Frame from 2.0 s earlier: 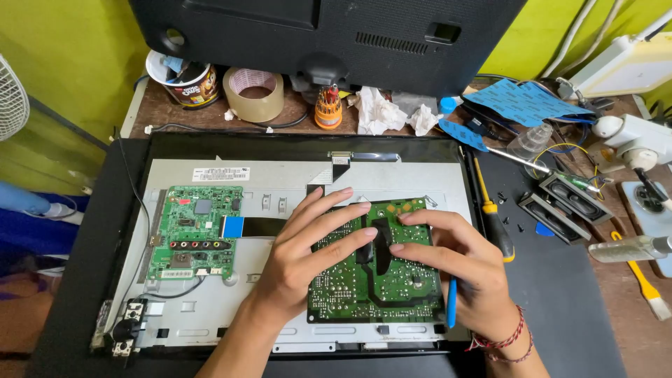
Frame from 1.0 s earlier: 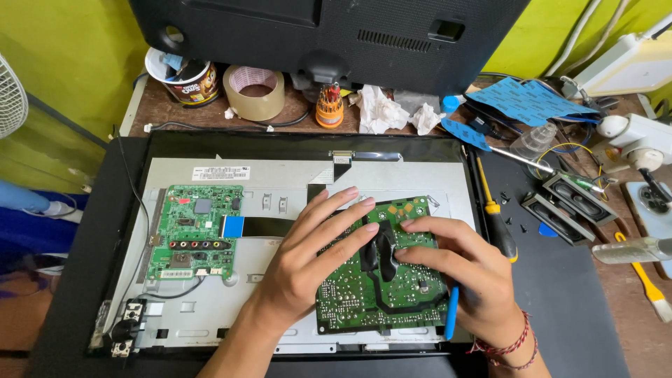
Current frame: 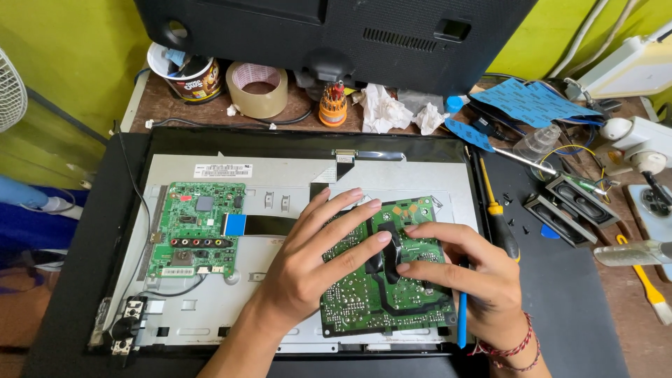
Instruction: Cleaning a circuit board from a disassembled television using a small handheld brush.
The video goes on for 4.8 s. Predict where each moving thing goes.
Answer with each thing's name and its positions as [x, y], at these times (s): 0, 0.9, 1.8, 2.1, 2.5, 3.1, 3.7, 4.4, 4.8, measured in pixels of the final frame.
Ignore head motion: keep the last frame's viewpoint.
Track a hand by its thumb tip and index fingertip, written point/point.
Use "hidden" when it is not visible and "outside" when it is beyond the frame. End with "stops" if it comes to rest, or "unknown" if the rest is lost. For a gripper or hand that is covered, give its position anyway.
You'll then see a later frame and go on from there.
small blue-handled brush: [462, 308] [444, 300] [439, 290] [437, 287] [439, 291] [448, 299] [464, 314] [454, 308] [450, 311]
left hand: [357, 249]/[388, 238] [359, 245]/[384, 231] [362, 241]/[384, 226] [351, 237]/[382, 219] [354, 237]/[380, 219] [362, 249]/[378, 234] [358, 254]/[379, 242] [354, 249]/[374, 240] [352, 247]/[373, 235]
right hand: [438, 262]/[402, 271] [441, 254]/[404, 252] [438, 256]/[392, 225] [428, 247]/[393, 220] [437, 244]/[391, 223] [430, 248]/[399, 227] [442, 267]/[406, 271] [431, 266]/[399, 275] [422, 269]/[390, 278]

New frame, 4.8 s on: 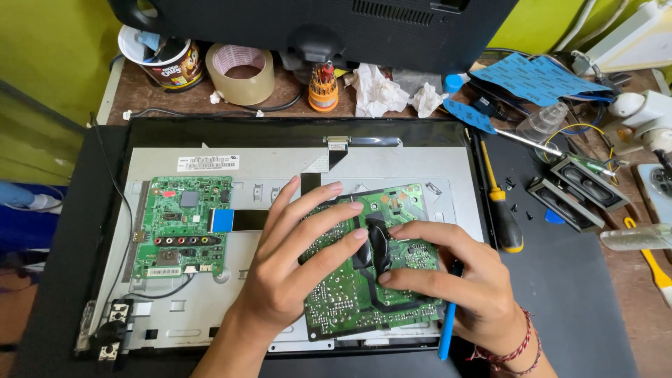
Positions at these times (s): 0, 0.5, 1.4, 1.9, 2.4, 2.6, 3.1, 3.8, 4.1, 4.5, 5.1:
green and tan power supply circuit board: [371, 262] [375, 266] [394, 266] [363, 227] [336, 198] [348, 208] [366, 225] [358, 232] [361, 238] stops
small blue-handled brush: [449, 316] [453, 324] [487, 277] [478, 226] [535, 247] [494, 242] [464, 260] [461, 244] [468, 260] [456, 261] [471, 247]
left hand: [340, 248]/[363, 234] [341, 251]/[366, 237] [363, 272]/[377, 240] [355, 250]/[362, 239] [335, 221]/[336, 201] [345, 229]/[348, 210] [363, 256]/[362, 239] [353, 246]/[354, 226] [351, 238]/[356, 227] [353, 237]/[360, 231] [347, 230]/[358, 239]
right hand: [418, 270]/[384, 279] [426, 276]/[388, 280] [448, 273]/[418, 259] [418, 229]/[417, 218] [534, 215]/[474, 233] [463, 217]/[459, 209] [426, 239]/[413, 251] [419, 237]/[408, 230] [427, 240]/[414, 241] [410, 239]/[400, 241] [424, 231]/[417, 234]

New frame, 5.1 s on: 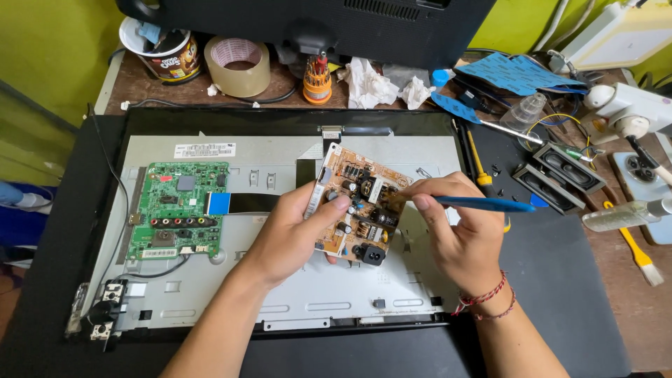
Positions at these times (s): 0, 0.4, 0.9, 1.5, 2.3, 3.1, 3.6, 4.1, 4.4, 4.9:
green and tan power supply circuit board: [357, 205] [356, 205] [358, 204] [354, 205] [351, 195] [343, 173] [356, 183] [373, 250] [366, 205] [351, 175]
small blue-handled brush: [460, 202] [452, 199] [451, 206] [428, 208] [443, 198] [444, 189] [456, 179] [472, 166] [519, 175] [473, 209]
left hand: [343, 195]/[353, 207] [342, 200]/[352, 212] [340, 185]/[353, 200] [338, 187]/[350, 199] [334, 189]/[348, 206] [306, 186]/[311, 139] [320, 182]/[339, 161] [350, 216]/[364, 218] [320, 191]/[339, 198] [312, 176]/[287, 214]
right hand: [416, 189]/[410, 193] [412, 191]/[405, 196] [398, 201]/[397, 202] [394, 203]/[394, 209] [409, 190]/[404, 192] [415, 187]/[397, 171] [425, 183]/[406, 190] [435, 173]/[418, 187] [494, 160]/[473, 145] [450, 199]/[432, 177]

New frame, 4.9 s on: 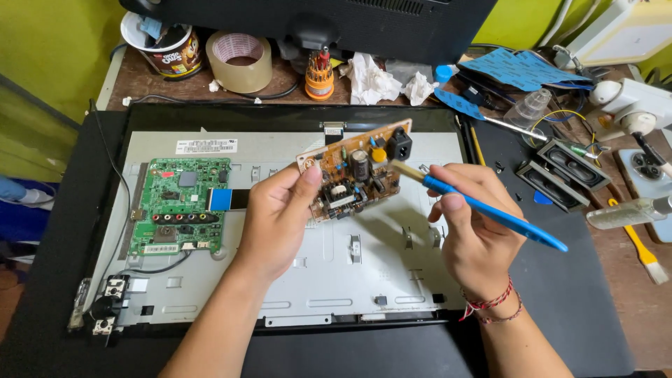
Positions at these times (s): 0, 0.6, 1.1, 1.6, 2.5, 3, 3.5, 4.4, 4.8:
green and tan power supply circuit board: [354, 170] [364, 178] [363, 184] [358, 202] [359, 212] [357, 211] [359, 214] [361, 215] [364, 209]
small blue-handled brush: [478, 205] [488, 205] [471, 190] [474, 219] [477, 213] [483, 214] [467, 212] [457, 229] [530, 250]
left hand: [314, 172]/[289, 209] [318, 173]/[314, 213] [326, 168]/[319, 210] [318, 171]/[319, 206] [320, 178]/[342, 186] [316, 181]/[337, 196] [323, 183]/[342, 207] [322, 183]/[341, 203] [315, 180]/[336, 199]
right hand: [454, 195]/[436, 172] [455, 187]/[431, 185] [440, 182]/[419, 190] [427, 198]/[418, 195] [431, 197]/[419, 197] [441, 202]/[424, 204] [429, 196]/[418, 200] [418, 204]/[405, 204] [480, 229]/[454, 206]

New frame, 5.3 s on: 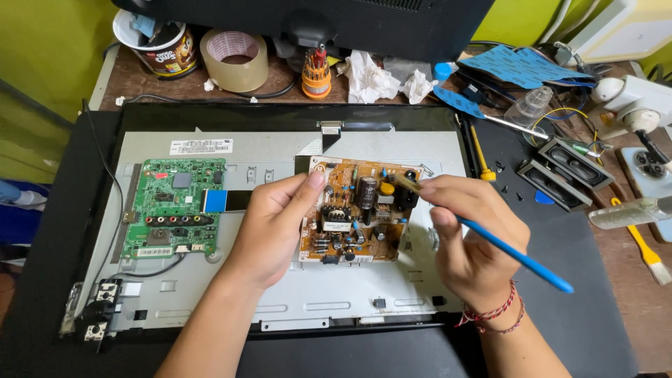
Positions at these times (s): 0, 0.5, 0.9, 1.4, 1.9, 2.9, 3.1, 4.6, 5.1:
green and tan power supply circuit board: [358, 210] [353, 203] [338, 182] [348, 174] [377, 206] [329, 161] [326, 163] [333, 163] [335, 164]
small blue-handled brush: [480, 231] [453, 224] [463, 166] [476, 160] [490, 159] [422, 216] [404, 218] [427, 211] [423, 220]
left hand: [311, 183]/[334, 196] [310, 175]/[328, 204] [287, 154]/[308, 152] [298, 164]/[318, 170] [332, 187]/[348, 193] [337, 190]/[335, 160] [333, 190]/[333, 160] [338, 191]/[340, 154] [337, 191]/[341, 156]
right hand: [440, 206]/[423, 198] [413, 194]/[401, 197] [444, 181]/[418, 196] [417, 187]/[450, 192] [434, 168]/[467, 197] [389, 202]/[377, 193] [374, 213]/[366, 196] [399, 208]/[379, 201] [392, 211]/[375, 206]

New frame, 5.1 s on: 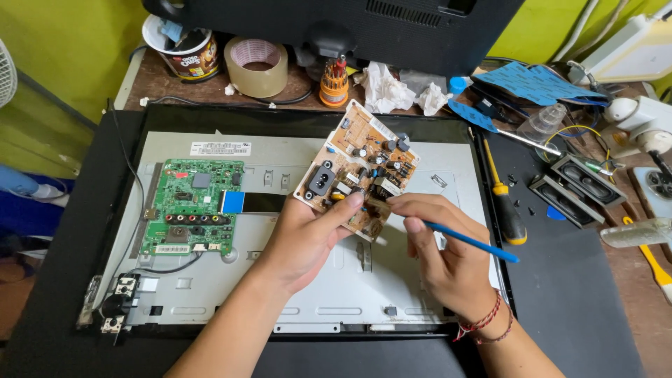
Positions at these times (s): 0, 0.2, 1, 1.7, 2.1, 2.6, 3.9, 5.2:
green and tan power supply circuit board: [357, 171] [355, 167] [351, 161] [346, 156] [345, 153] [349, 159] [345, 174] [351, 183]
small blue-handled brush: [445, 230] [425, 232] [444, 226] [461, 220] [461, 222] [445, 233] [453, 237] [492, 252]
left hand: [359, 198]/[362, 163] [357, 198]/[359, 161] [350, 192]/[352, 157] [343, 185]/[339, 142] [344, 185]/[337, 143] [352, 192]/[348, 160] [345, 186]/[350, 161] [343, 194]/[348, 165]
right hand: [414, 220]/[397, 213] [392, 238]/[373, 235] [409, 224]/[391, 223] [431, 214]/[411, 210] [424, 218]/[405, 214] [410, 230]/[389, 227] [420, 221]/[412, 204] [450, 230]/[432, 224]

